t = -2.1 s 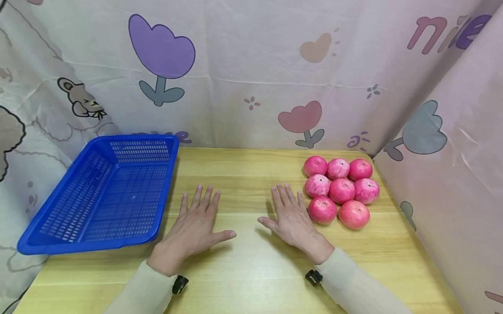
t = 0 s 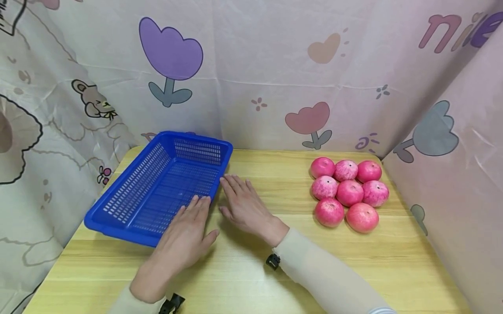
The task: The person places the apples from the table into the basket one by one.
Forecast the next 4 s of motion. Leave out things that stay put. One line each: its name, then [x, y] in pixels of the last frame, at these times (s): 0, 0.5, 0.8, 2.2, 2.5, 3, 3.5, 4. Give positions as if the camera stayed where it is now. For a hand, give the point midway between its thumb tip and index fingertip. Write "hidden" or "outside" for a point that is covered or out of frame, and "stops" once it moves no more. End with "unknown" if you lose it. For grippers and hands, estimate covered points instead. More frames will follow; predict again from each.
blue plastic basket: [167, 187] [175, 187] [182, 187] [209, 180] [217, 180] [228, 183] [234, 187] [240, 189]
left hand: [206, 216] [212, 219] [217, 223] [195, 211] [184, 205] [177, 200] [180, 199] [186, 201]
right hand: [215, 194] [221, 190] [225, 189] [267, 184] [274, 189] [279, 201] [284, 190] [287, 187]

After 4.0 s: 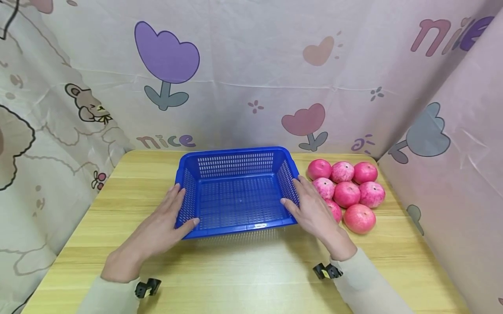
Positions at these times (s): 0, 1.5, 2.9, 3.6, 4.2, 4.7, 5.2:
left hand: [183, 204] [195, 188] [198, 197] unknown
right hand: [285, 189] [291, 187] [293, 187] [327, 171] [333, 155] [322, 156] [316, 169]

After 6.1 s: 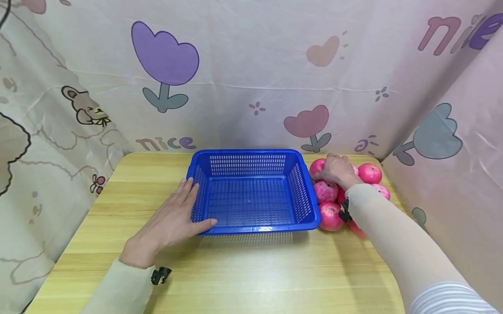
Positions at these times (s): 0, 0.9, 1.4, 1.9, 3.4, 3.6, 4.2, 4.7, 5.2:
red apple: [321, 170] [316, 145] [273, 143] [237, 153] [221, 179] [220, 179] stops
right hand: [317, 171] [314, 144] [269, 144] [232, 155] [213, 178] stops

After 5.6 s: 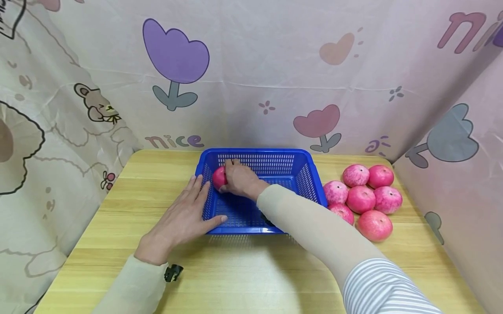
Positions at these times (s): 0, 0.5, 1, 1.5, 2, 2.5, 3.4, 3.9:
right hand: [216, 179] [218, 178] [227, 165] [248, 155] [289, 153] [322, 150] [350, 176] unknown

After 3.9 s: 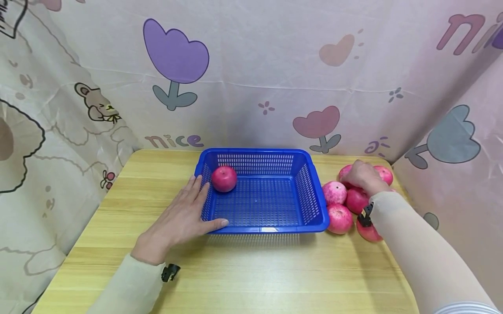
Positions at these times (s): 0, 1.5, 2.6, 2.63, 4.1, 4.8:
mottled pink apple: hidden [306, 149] [276, 158] [276, 158] [258, 178] [255, 178]

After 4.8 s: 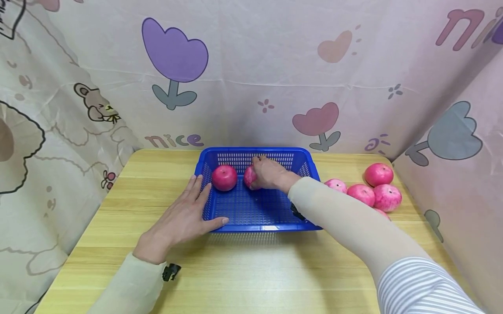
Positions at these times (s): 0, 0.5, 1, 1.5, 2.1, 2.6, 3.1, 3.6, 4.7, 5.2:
right hand: [247, 176] [248, 178] [248, 176] [247, 176] [251, 160] [273, 154] [307, 154] [336, 153] [373, 162] [372, 166]

